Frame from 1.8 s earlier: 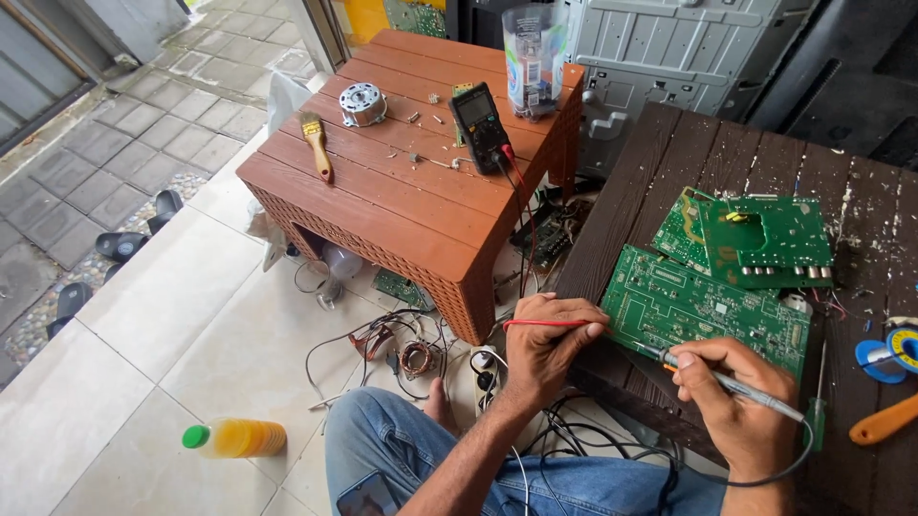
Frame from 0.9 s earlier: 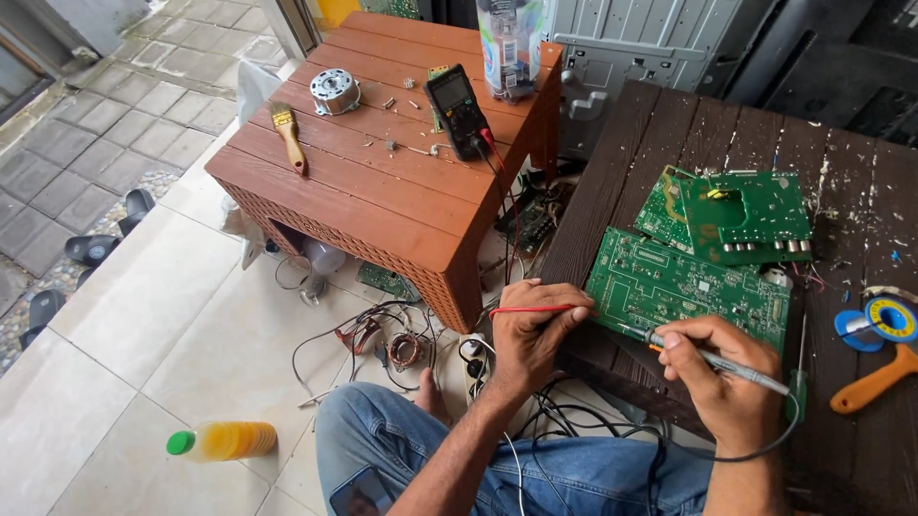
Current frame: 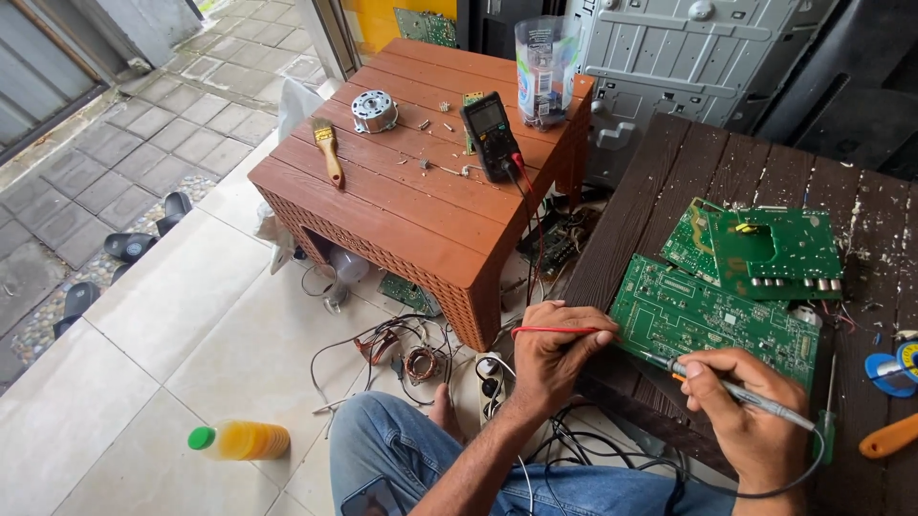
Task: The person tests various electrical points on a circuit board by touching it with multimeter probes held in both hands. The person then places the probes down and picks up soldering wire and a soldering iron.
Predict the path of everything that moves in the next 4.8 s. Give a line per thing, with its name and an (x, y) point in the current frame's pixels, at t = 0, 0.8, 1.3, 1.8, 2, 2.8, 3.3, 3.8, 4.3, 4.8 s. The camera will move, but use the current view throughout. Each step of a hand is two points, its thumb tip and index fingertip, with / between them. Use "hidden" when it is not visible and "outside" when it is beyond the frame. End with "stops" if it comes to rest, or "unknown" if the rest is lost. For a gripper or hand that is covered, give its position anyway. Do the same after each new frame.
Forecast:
red multimeter probe: (568, 330) (568, 329) (541, 334) (548, 503) outside outside outside (535, 504) (546, 501) (540, 497)
grey multimeter probe: (749, 397) (750, 393) (795, 411) outside outside outside outside outside outside outside
left hand: (610, 332)/(616, 331) (611, 332)/(617, 333) (559, 341)/(571, 336) (564, 509)/(576, 504) outside outside outside (553, 515)/outside (561, 511)/(571, 508) (557, 505)/(564, 502)
right hand: (695, 360)/(685, 361) (697, 360)/(688, 361) (756, 382)/(737, 361) outside/(583, 489) outside/(581, 515) outside outside (603, 515)/(596, 515) outside outside

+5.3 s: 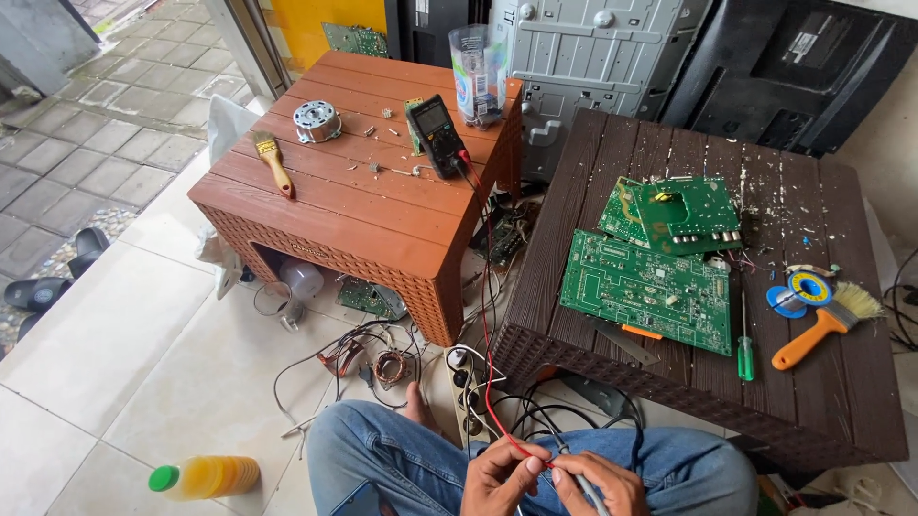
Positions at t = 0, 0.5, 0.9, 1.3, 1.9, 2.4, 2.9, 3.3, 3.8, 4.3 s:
red multimeter probe: (529, 454) (532, 459) (511, 448) (509, 441) (488, 311) (558, 282) (555, 277) stops
grey multimeter probe: (584, 484) (592, 494) (663, 500) (780, 490) (866, 423) (729, 341) (720, 339) (694, 348) (678, 338) (674, 339)
left hand: (540, 453)/(549, 453) (547, 466)/(545, 469) (531, 453)/(530, 456) (520, 445)/(517, 434) (522, 318)/(515, 309) (586, 291)/(585, 281) (586, 289)/(583, 292) (586, 286)/(581, 292) stops
right hand: (555, 466)/(552, 467) (560, 477)/(558, 480) (629, 476)/(606, 469) (750, 460)/(753, 442) (848, 408)/(824, 362) (692, 323)/(688, 306) (684, 322)/(676, 312) (654, 332)/(646, 322) (642, 323)/(636, 317) (641, 322)/(634, 319)

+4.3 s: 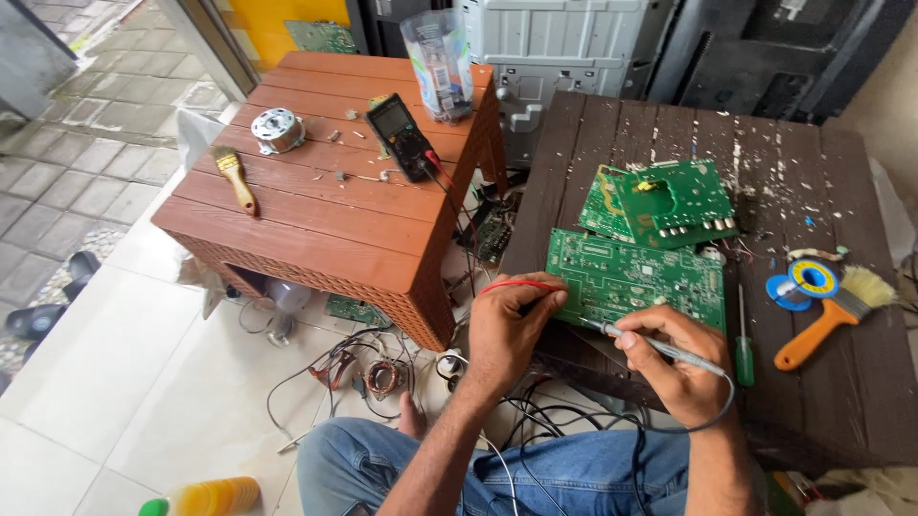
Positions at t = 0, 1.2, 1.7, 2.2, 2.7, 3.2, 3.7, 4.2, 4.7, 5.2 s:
red multimeter probe: (531, 284) (476, 285) (443, 411) (472, 440) (513, 466) (442, 307) (528, 235) hidden hidden hidden
grey multimeter probe: (666, 350) hidden hidden hidden (595, 449) outside (868, 362) (843, 373) (833, 372) (834, 373)
left hand: (567, 292)/(564, 300) (485, 288)/(496, 292) (446, 411)/(461, 413) (479, 441)/(492, 443) (529, 475)/(537, 479) (467, 341)/(453, 345) (547, 264)/(532, 267) (553, 254)/(534, 262) (539, 223)/(529, 238) (576, 195)/(555, 218)

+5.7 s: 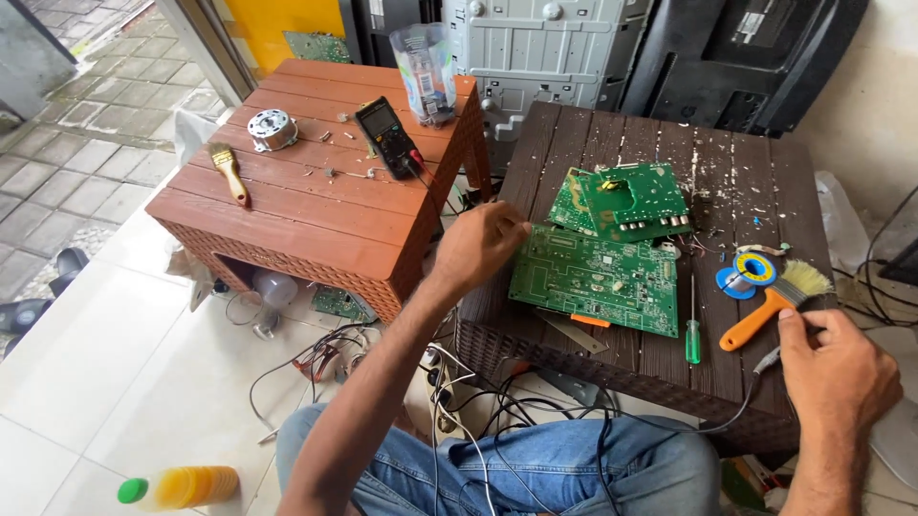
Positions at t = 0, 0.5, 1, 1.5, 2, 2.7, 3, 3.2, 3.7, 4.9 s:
grey multimeter probe: (775, 355) (776, 358) (775, 377) stops
blue spool of solder wire: (746, 275) (746, 275) (746, 275) (746, 275) (741, 274) (519, 448) (488, 451) (478, 454) outside (394, 477)
left hand: (531, 225)/(523, 226) (508, 295)/(513, 279) (530, 348)/(530, 337) (535, 379)/(541, 369) (529, 414)/(530, 418) (505, 477)/(513, 415) (490, 467)/(495, 442) (481, 469)/(483, 447) outside/(500, 456) (421, 490)/(422, 458)
right hand: (789, 313)/(799, 327) (793, 317)/(801, 324) (801, 321)/(808, 323) (844, 344)/(841, 339) (740, 294)/(751, 257) (553, 457)/(553, 434) (505, 465)/(502, 445) (506, 461)/(506, 459) (534, 435)/(541, 451) (535, 382)/(526, 385)

